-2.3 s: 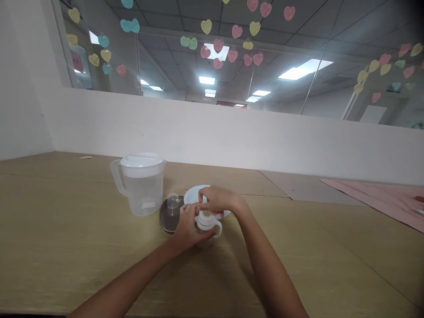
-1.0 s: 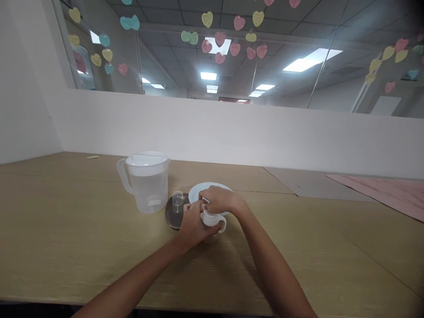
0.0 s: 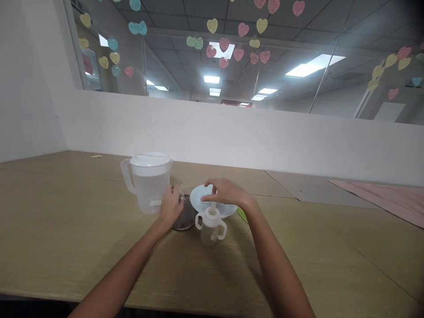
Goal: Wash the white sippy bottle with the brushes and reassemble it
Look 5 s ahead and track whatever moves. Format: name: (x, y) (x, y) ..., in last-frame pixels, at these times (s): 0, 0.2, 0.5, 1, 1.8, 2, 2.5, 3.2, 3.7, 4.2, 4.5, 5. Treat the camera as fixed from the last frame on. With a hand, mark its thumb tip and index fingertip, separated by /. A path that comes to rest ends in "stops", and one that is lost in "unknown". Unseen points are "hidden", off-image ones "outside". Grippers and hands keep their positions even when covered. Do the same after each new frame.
clear bottle cap: (180, 198) (189, 184) (198, 189) (207, 192) (210, 207) (210, 206) (210, 207) (211, 209) (212, 202) (215, 200) hidden hidden
left hand: (182, 197)/(182, 184) (191, 192)/(185, 179) (193, 197)/(188, 185) (210, 220)/(198, 191) (221, 227)/(211, 199) (222, 225)/(212, 204) (221, 226)/(214, 205) (219, 230)/(213, 213) (219, 230)/(212, 216) (219, 231)/(214, 213) (219, 231)/(213, 215) (218, 233)/(214, 218)
right hand: (202, 201)/(205, 189) (200, 199)/(194, 178) (207, 196)/(188, 180) (212, 205)/(203, 187) (212, 216)/(208, 202) (211, 217)/(207, 205) (207, 213)/(210, 205) (208, 224)/(206, 209) (209, 215)/(209, 200) (215, 210)/(212, 201) (216, 199)/(216, 204) (216, 221)/(208, 214)

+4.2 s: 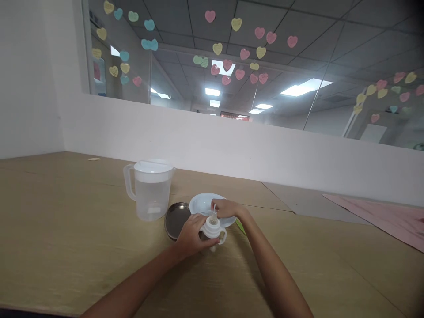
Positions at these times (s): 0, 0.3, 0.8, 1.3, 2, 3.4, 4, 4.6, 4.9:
white screw collar ring: (213, 224) (213, 224) (213, 224) (215, 224) (222, 185) (220, 191) (217, 196) stops
clear silicone nipple: (214, 216) (214, 216) (214, 218) (216, 217) (226, 181) (224, 186) (220, 190) stops
thin straw with white weight: hidden hidden hidden hidden (212, 195) (210, 207) (199, 204) (198, 196) (205, 209)
left hand: (219, 241)/(215, 222) (219, 241)/(213, 224) (219, 243)/(214, 227) (220, 241)/(217, 222) (211, 195)/(211, 205) (205, 207)/(208, 202) (203, 206)/(202, 198) (198, 192)/(200, 192) (205, 213)/(209, 206)
right hand: (214, 219)/(212, 210) (216, 208)/(216, 213) (217, 230)/(209, 223) (217, 215)/(213, 218) (231, 180)/(227, 179) (226, 184)/(223, 183) (219, 187)/(220, 189) stops

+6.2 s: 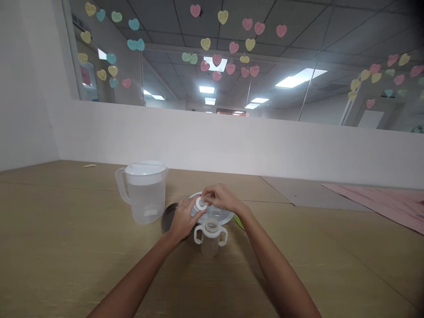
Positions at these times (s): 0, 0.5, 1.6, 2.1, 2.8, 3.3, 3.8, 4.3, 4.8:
white screw collar ring: (200, 204) (199, 206) (201, 213) stops
clear pitcher with white lid: (146, 192) (146, 192) (146, 189) (149, 190) (161, 187) (166, 188) (168, 191) stops
left hand: (205, 210)/(203, 197) (203, 211)/(201, 199) (161, 193)/(136, 185) (163, 196)/(130, 191) (169, 201)/(145, 184) (174, 203)/(158, 184) (174, 204)/(162, 186) stops
right hand: (205, 200)/(202, 201) (206, 194)/(207, 198) (230, 194)/(229, 197) (241, 204)/(239, 207) (241, 201)/(237, 208) (238, 201)/(234, 208) (233, 204)/(233, 208) stops

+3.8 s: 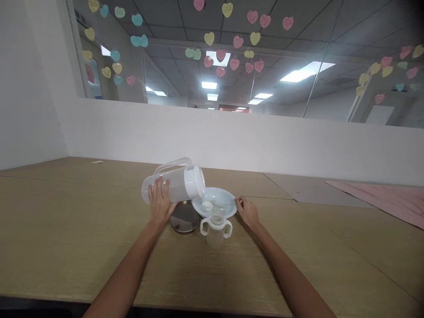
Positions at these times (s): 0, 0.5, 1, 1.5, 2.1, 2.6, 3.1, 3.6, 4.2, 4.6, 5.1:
clear pitcher with white lid: (175, 185) (176, 186) (176, 186) (178, 186) (192, 191) (182, 177) (154, 185) stops
yellow sponge brush with green handle: (242, 216) (242, 216) (242, 216) (242, 216) (242, 216) (242, 216) (242, 216) (242, 216) (239, 201) (243, 184) (217, 202)
left hand: (181, 198)/(169, 180) (180, 199)/(168, 181) (180, 198)/(169, 181) (179, 199)/(167, 181) (185, 204)/(173, 184) (184, 198)/(159, 178) (168, 191)/(136, 186) (204, 199)/(204, 193) (205, 204)/(202, 198) (195, 191)/(194, 191) (193, 189)/(190, 192)
right hand: (237, 199)/(236, 203) (238, 200)/(236, 203) (238, 200)/(236, 203) (238, 201)/(237, 203) (237, 200)/(237, 203) (237, 201)/(237, 203) (239, 199)/(236, 199) (244, 201)/(242, 204) (246, 210)/(244, 209) (250, 195)/(246, 197) (228, 208)/(231, 212)

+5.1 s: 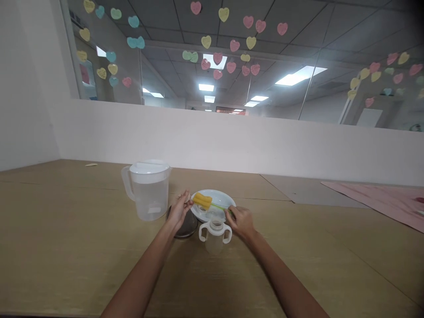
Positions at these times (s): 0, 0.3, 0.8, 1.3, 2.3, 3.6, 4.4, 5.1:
thin straw with white weight: (191, 201) (190, 194) (192, 195) (194, 196) (194, 198) (179, 224) (174, 218) (174, 218)
yellow sponge brush with green handle: (215, 206) (217, 206) (218, 209) (220, 206) (223, 199) (232, 186) (236, 201) (236, 200)
left hand: (190, 192)/(187, 196) (195, 197)/(187, 190) (191, 195)/(191, 189) (194, 194)/(192, 187) (199, 199)/(192, 189) (180, 208)/(181, 200) (210, 214)/(214, 211) (212, 212)/(211, 205)
right hand: (226, 211)/(229, 215) (226, 210)/(231, 215) (229, 207)/(235, 215) (233, 204)/(236, 213) (232, 204)/(235, 210) (239, 198)/(236, 201) (249, 196)/(250, 200) (248, 196)/(247, 199)

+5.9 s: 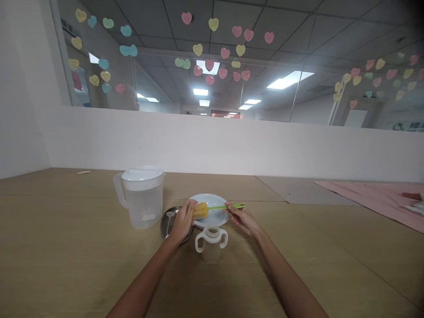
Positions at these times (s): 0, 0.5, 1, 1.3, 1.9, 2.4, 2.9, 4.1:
clear bottle cap: (197, 210) (184, 198) (179, 212) stops
clear silicone nipple: hidden hidden hidden hidden hidden (191, 206) (197, 213) (181, 210)
yellow sponge brush with green handle: (217, 208) (229, 200) (227, 208) (231, 210) (230, 209) (232, 208) (229, 203) (229, 203)
left hand: (193, 203)/(198, 204) (188, 200)/(181, 192) (179, 214)/(179, 209) (179, 216)/(183, 212) (208, 212)/(210, 212) (198, 212)/(194, 203) (202, 216)/(198, 212) (182, 209)/(187, 205)
right hand: (229, 206)/(225, 204) (245, 194)/(240, 200) (245, 196)/(238, 205) (242, 198)/(236, 208) (240, 198)/(234, 208) (251, 198)/(243, 206) (246, 195)/(241, 203) (245, 196)/(241, 202)

